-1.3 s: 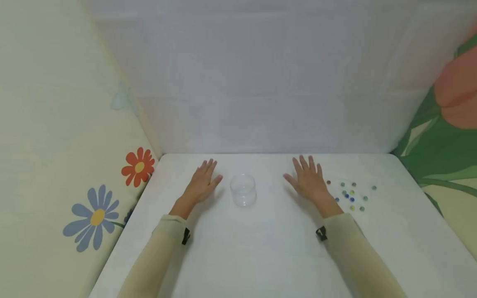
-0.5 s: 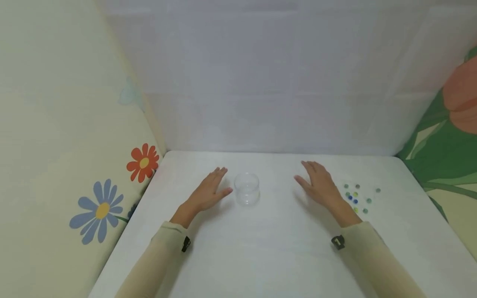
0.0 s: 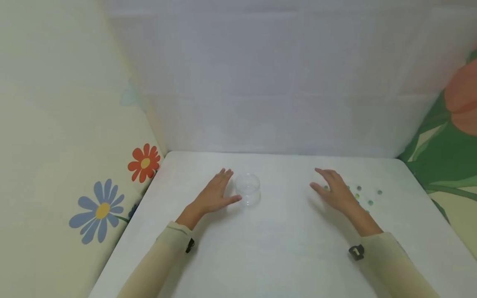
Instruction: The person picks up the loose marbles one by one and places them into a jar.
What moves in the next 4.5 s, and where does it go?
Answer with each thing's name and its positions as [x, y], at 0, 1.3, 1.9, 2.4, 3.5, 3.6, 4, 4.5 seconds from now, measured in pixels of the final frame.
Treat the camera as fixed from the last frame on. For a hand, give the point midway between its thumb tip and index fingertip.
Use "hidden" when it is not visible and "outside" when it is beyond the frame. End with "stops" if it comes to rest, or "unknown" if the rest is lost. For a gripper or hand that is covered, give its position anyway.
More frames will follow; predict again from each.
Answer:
right hand: [305, 175] [357, 187] [367, 193] [377, 194] [378, 193] [377, 193] [375, 192] [373, 192]

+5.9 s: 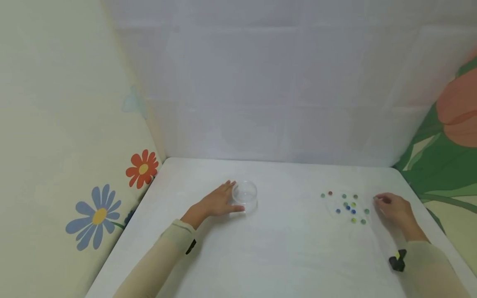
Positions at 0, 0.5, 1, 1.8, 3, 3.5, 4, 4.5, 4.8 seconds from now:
green glass marble: [376, 199] [373, 194] [363, 192] [337, 189] [310, 186] [303, 185] [294, 185] [285, 184] [280, 183]
right hand: [372, 199] [365, 194] [355, 192] [327, 190] [302, 188] [295, 188] [286, 188] [277, 187] [272, 186]

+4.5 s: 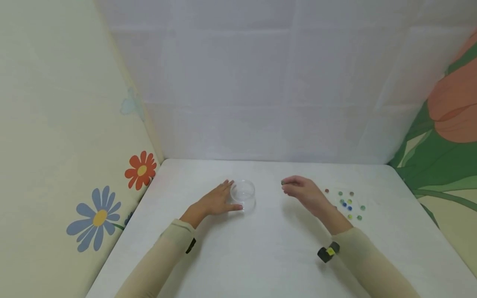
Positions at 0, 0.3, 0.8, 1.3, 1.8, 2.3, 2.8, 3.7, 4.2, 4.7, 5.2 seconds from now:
green glass marble: [282, 182] [278, 182] [268, 182] [259, 182] [252, 181] hidden hidden [253, 201] stops
right hand: [275, 185] [270, 185] [260, 184] [250, 183] [244, 182] [242, 182] [246, 180] [273, 184] [295, 187] [320, 189] [342, 193]

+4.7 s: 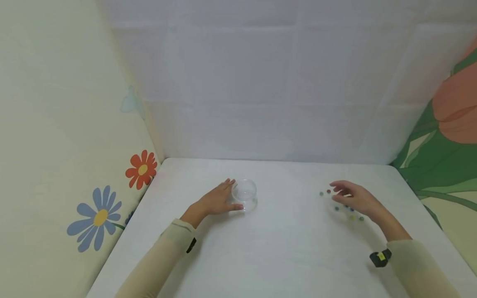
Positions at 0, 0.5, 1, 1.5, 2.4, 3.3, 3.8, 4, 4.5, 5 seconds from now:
teal-green glass marble: [365, 208] [365, 208] [365, 208] [365, 208] [365, 208] [366, 209] [366, 206] [366, 204] [363, 197] [356, 191]
right hand: [323, 190] [344, 193] [355, 199] [360, 206] [356, 208] [358, 209] [359, 206] [358, 205] [352, 196] [346, 189]

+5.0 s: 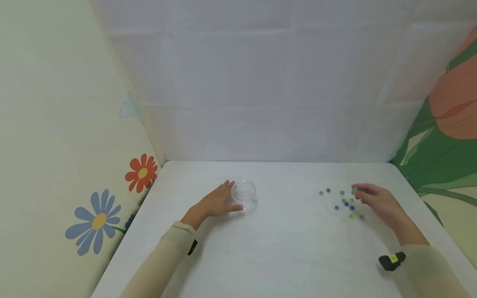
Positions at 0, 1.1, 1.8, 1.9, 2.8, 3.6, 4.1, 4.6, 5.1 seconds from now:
teal-green glass marble: [354, 189] [331, 179] [320, 176] [318, 176] [299, 177] [284, 176] [271, 177] [257, 180] [251, 180]
right hand: [346, 188] [321, 179] [311, 176] [309, 176] [291, 178] [275, 178] [263, 180] [248, 181] [242, 182]

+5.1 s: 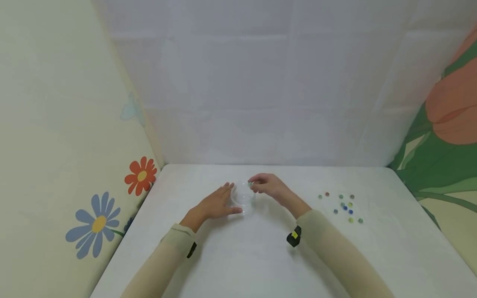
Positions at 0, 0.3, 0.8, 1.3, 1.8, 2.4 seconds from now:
right hand: [241, 185] [241, 184] [250, 182] [266, 184] [283, 191] unknown

